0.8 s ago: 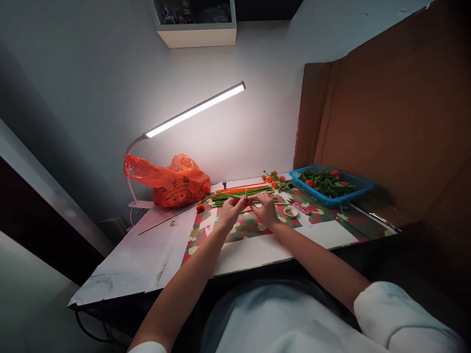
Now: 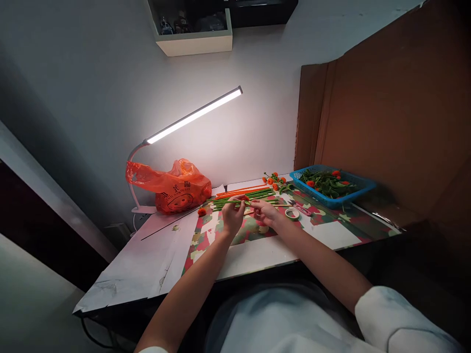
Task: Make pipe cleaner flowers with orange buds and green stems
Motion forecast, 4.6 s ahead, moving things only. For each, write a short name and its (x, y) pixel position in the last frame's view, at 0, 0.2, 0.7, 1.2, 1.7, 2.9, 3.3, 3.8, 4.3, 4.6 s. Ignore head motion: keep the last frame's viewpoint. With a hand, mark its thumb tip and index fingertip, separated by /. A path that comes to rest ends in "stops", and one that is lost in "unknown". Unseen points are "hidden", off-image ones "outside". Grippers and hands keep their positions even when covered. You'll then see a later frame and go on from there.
left hand: (245, 200)/(245, 202) (243, 199)/(241, 200) (245, 201)/(240, 205) (245, 201)/(242, 205) (244, 207)/(242, 210) (244, 200)/(241, 202) (245, 201)/(242, 203) (250, 209)/(247, 205) (250, 209)/(251, 208) (249, 205)/(247, 206)
right hand: (247, 202)/(251, 203) (251, 201)/(251, 200) (248, 203)/(245, 203) (248, 203)/(245, 204) (246, 207)/(244, 209) (243, 203)/(247, 206) (244, 202)/(246, 200) (248, 202)/(249, 206) (247, 203)/(248, 205) (247, 201)/(248, 201)

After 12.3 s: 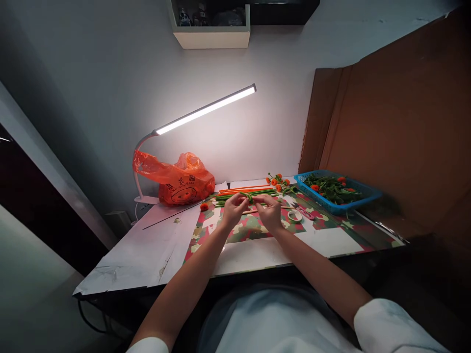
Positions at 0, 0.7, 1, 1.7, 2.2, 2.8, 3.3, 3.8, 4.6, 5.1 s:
left hand: (250, 199)/(248, 199) (250, 197)/(247, 204) (253, 200)/(251, 205) (254, 205)/(253, 210) (250, 200)/(247, 207) (252, 202)/(252, 209) (255, 207)/(255, 205) (253, 202)/(252, 204) (256, 203)/(253, 205) (248, 197)/(244, 198)

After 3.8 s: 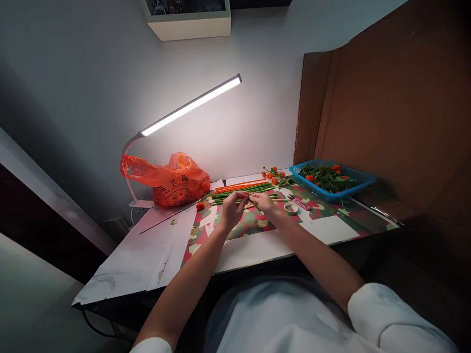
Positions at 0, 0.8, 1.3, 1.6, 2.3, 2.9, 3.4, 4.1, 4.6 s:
right hand: (246, 195)/(252, 202) (250, 197)/(251, 202) (249, 200)/(249, 198) (246, 199)/(247, 201) (249, 194)/(252, 196) (252, 195)/(251, 198) (254, 194)/(255, 200) (251, 195)/(248, 193) (250, 198)/(253, 201)

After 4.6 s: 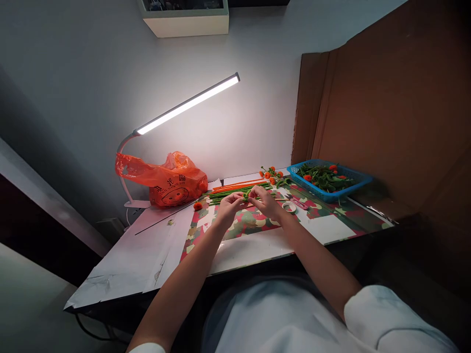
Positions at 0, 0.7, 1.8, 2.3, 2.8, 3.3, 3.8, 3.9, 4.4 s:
left hand: (246, 198)/(241, 204) (243, 194)/(241, 198) (242, 194)/(241, 195) (243, 193)/(241, 197) (242, 193)/(241, 197) (248, 198)/(246, 196) (247, 202)/(249, 198) (246, 204)/(250, 198) (247, 208)/(251, 204)

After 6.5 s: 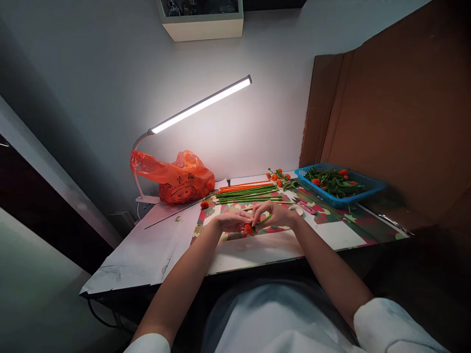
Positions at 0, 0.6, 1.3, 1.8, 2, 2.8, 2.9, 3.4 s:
orange pipe cleaner bud with green stem: (250, 228) (252, 214) (252, 202) (257, 202) (258, 203) (257, 204) stops
left hand: (251, 222)/(252, 227) (252, 210)/(254, 210) (251, 197)/(255, 197) (258, 206)/(254, 202) (260, 208)/(258, 208) (259, 208)/(258, 207) (258, 207)/(258, 208) (254, 200)/(259, 199)
right hand: (257, 232)/(253, 228) (252, 214)/(259, 214) (254, 202)/(259, 203) (257, 199)/(260, 202) (258, 199)/(261, 202) (259, 199)/(262, 203) (259, 199)/(263, 204) (257, 200)/(259, 204)

